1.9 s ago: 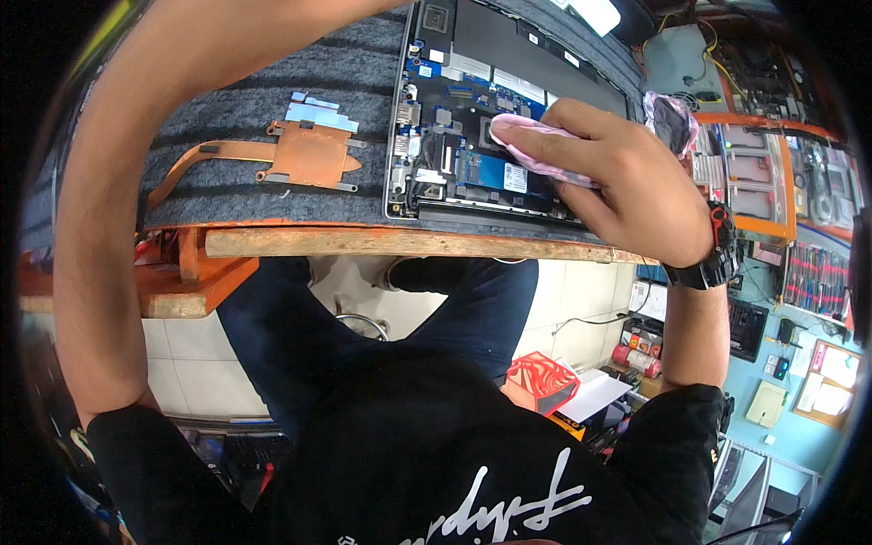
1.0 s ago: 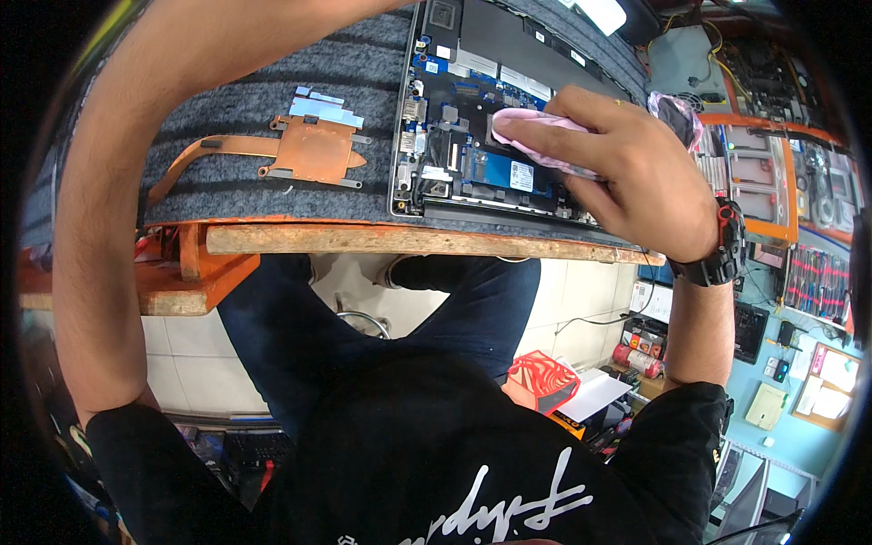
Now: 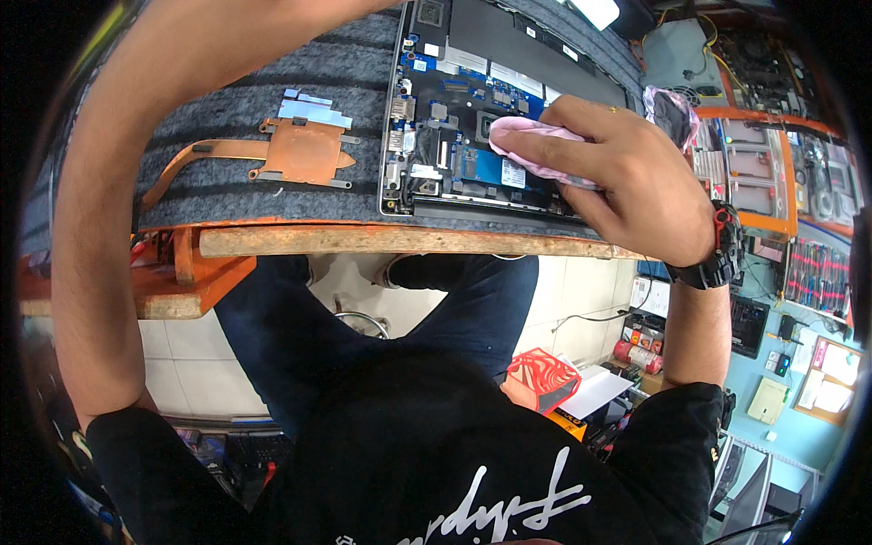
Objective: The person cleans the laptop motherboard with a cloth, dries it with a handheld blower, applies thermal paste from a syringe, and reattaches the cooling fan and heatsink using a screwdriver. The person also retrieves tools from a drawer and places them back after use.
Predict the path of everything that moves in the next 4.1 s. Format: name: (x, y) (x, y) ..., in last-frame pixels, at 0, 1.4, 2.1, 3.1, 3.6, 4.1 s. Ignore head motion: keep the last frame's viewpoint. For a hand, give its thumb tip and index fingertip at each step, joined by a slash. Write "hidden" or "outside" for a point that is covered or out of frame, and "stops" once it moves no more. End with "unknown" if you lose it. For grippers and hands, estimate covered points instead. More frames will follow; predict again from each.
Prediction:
pink and grey cleaning cloth: (534, 146) (541, 129) (552, 131) (546, 137) stops
right hand: (567, 166)/(511, 136) (580, 154)/(519, 129) (584, 154)/(537, 133) (576, 158)/(528, 133) stops

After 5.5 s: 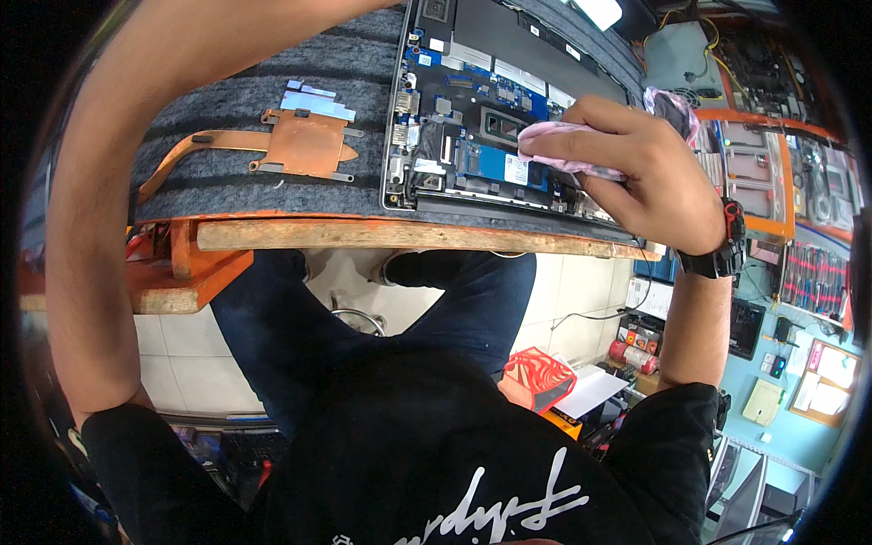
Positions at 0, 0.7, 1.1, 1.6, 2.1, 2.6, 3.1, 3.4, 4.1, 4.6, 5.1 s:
pink and grey cleaning cloth: (559, 149) (537, 142) (534, 137) (532, 136) (538, 145) (541, 136) (546, 133) (544, 144) (557, 140) (577, 138) (567, 145)
left hand: outside outside outside outside outside outside outside outside outside outside (453, 1)/outside
right hand: (582, 160)/(536, 140) (566, 155)/(515, 136) (574, 152)/(504, 121) (569, 156)/(504, 125) (566, 164)/(515, 134) (577, 154)/(515, 122) (581, 151)/(521, 125) (581, 161)/(516, 135) (582, 157)/(532, 131) (597, 154)/(549, 123) (584, 161)/(552, 139)

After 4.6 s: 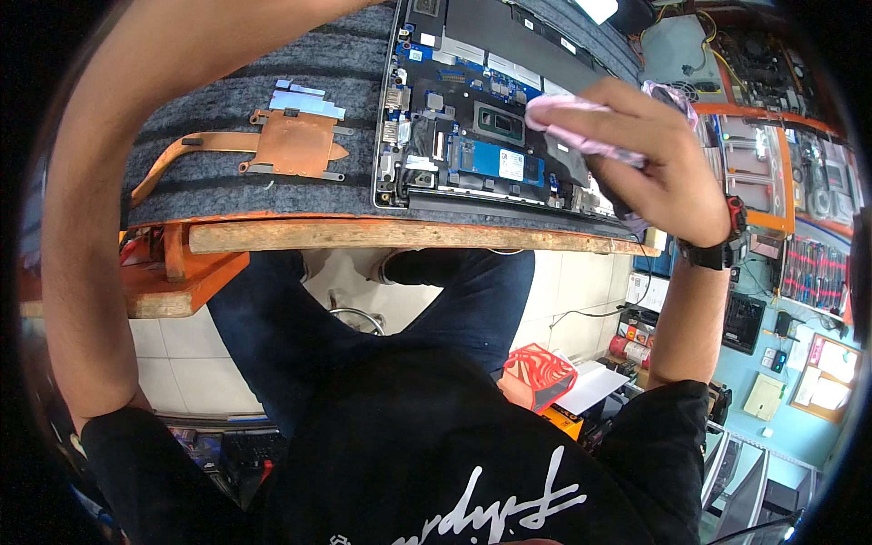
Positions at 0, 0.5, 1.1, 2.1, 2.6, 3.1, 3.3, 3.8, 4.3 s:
pink and grey cleaning cloth: (575, 132) (565, 139) (574, 145) (544, 131) (514, 127) (528, 131) (667, 121) outside outside
left hand: outside outside outside outside outside outside (393, 15)/outside outside unknown
right hand: (595, 148)/(546, 117) (582, 156)/(549, 133) (592, 154)/(559, 133) (566, 144)/(531, 117) (540, 139)/(500, 112) (547, 144)/(514, 118) (640, 0)/outside (742, 135)/(733, 125) (661, 198)/(680, 198)

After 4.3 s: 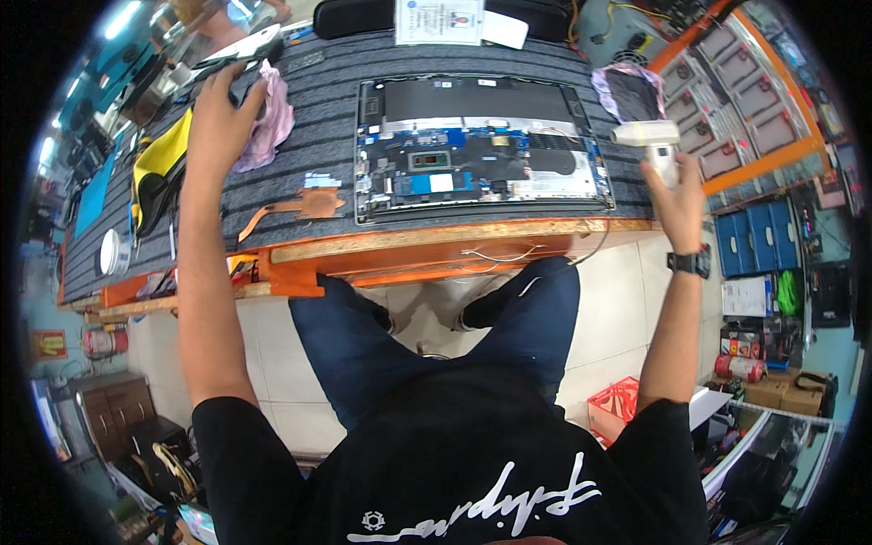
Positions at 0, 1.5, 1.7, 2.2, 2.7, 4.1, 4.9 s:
pink and grey cleaning cloth: (266, 120) (246, 125) stops
cream handheld air blower: (655, 144) (474, 98) (475, 91) (517, 86) (484, 72) (571, 283) (469, 327)
left hand: (261, 81)/(241, 64) (391, 139)/(397, 112) (391, 138)/(397, 112) (390, 134)/(395, 110) (386, 134)/(391, 109) (514, 308)/(563, 216) (464, 366)/(466, 288)
right hand: (646, 163)/(671, 155) (493, 133)/(495, 76) (499, 127)/(500, 67) (541, 120)/(552, 63) (507, 113)/(512, 58) (718, 283)/(714, 280) (746, 328)/(747, 316)

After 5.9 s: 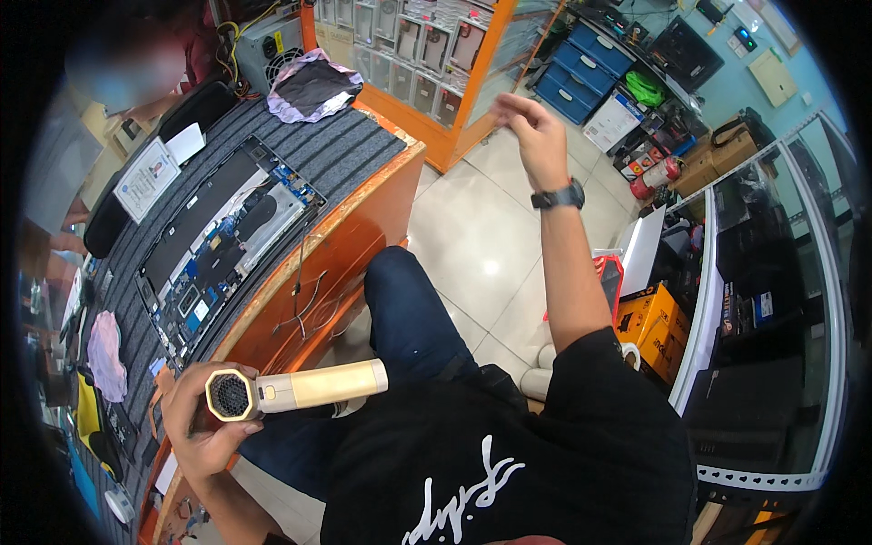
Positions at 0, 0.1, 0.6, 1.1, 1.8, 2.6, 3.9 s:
cream handheld air blower: (281, 392) (277, 388) (279, 301) (475, 286) (477, 316) (499, 320) (353, 356)
left hand: (265, 428)/(228, 373) (263, 424)/(227, 371) (269, 343)/(234, 283) (346, 384)/(316, 322) (310, 404)/(302, 382) (345, 382)/(346, 376) (344, 383)/(346, 382)
right hand: (515, 110)/(507, 97) (520, 99)/(512, 83) (319, 299)/(312, 301) (500, 278)/(458, 298) (489, 303)/(475, 325) (509, 276)/(479, 314) (373, 373)/(359, 333)

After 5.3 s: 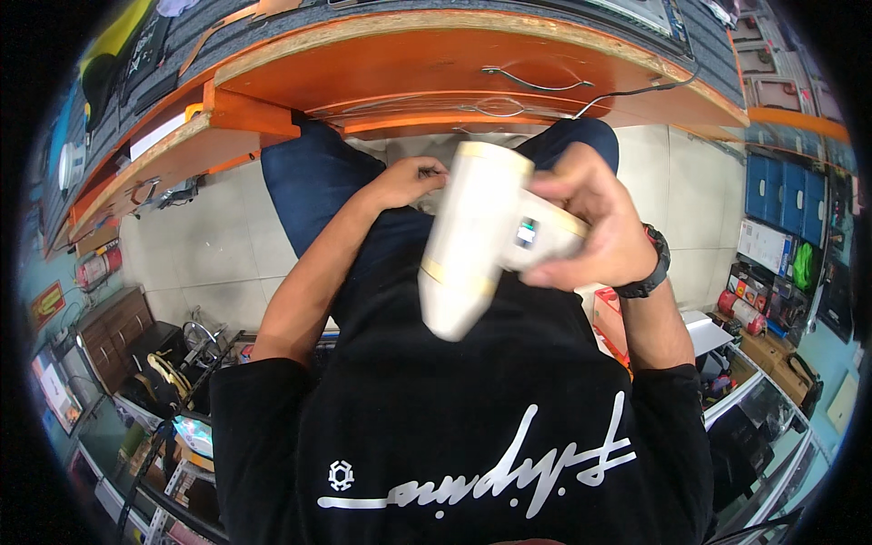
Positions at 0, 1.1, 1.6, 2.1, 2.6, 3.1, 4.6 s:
cream handheld air blower: (493, 234) (378, 150) (367, 201) (396, 252) (587, 276) hidden hidden
left hand: (447, 183)/(451, 179) (444, 164)/(455, 133) (463, 188)/(469, 165) (446, 208)/(447, 196) (447, 192)/(443, 186) (456, 187)/(449, 184) outside
right hand: (533, 284)/(534, 191) (399, 193)/(407, 130) (408, 244)/(398, 163) (449, 290)/(416, 203) (613, 258)/(565, 192) unknown

